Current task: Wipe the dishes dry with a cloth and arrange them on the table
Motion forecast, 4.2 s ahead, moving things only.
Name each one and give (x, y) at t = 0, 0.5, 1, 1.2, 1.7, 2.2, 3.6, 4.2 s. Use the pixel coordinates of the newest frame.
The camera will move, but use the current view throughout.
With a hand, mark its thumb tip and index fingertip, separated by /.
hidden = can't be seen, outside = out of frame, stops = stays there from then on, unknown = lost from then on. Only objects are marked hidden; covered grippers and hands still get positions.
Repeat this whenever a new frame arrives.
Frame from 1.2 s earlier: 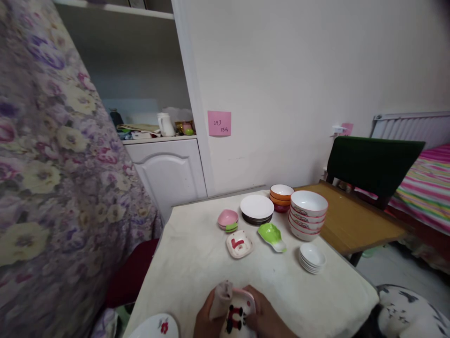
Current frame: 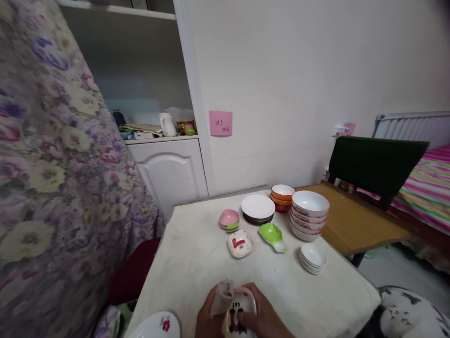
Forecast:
white wiping cloth: (222, 296) (219, 296) (222, 298) (209, 295) (216, 295) (217, 296) (221, 301) (213, 296)
pink square cat dish: (240, 314) (237, 311) (239, 317) (232, 308) (235, 310) (235, 312) (239, 322) (235, 314)
left hand: (229, 303)/(226, 286) (232, 298)/(227, 287) (232, 304)/(227, 287) (225, 297)/(216, 286) (229, 303)/(222, 282) (228, 305)/(220, 285) (233, 307)/(229, 293) (227, 299)/(220, 287)

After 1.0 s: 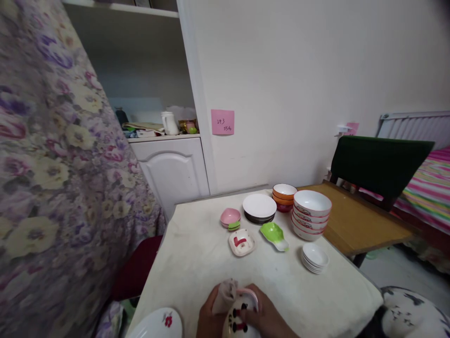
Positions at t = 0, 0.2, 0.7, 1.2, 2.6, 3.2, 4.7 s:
white wiping cloth: (224, 295) (211, 292) (218, 292) (219, 293) (223, 298) (215, 293) (217, 293)
pink square cat dish: (241, 315) (234, 305) (237, 307) (237, 310) (241, 319) (236, 311) (237, 314)
left hand: (234, 301)/(229, 284) (227, 294)/(218, 283) (231, 300)/(223, 279) (230, 302)/(222, 283) (234, 305)/(231, 291) (229, 296)/(222, 284) (229, 298)/(224, 286)
right hand: (243, 316)/(239, 299) (240, 312)/(238, 290) (241, 308)/(239, 290) (242, 319)/(236, 294) (249, 318)/(243, 302) (241, 311)/(240, 296) (242, 311)/(238, 293)

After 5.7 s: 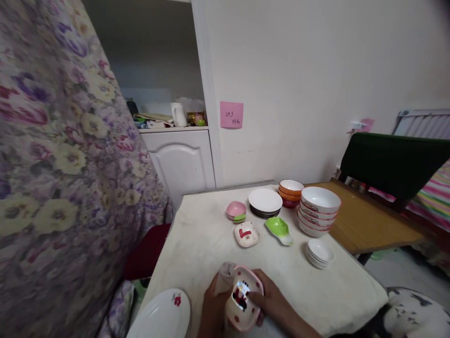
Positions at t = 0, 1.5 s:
pink square cat dish: (243, 298) (242, 286)
left hand: (237, 282)/(231, 272) (226, 271)/(245, 270)
right hand: (250, 296)/(246, 280) (252, 278)/(254, 282)

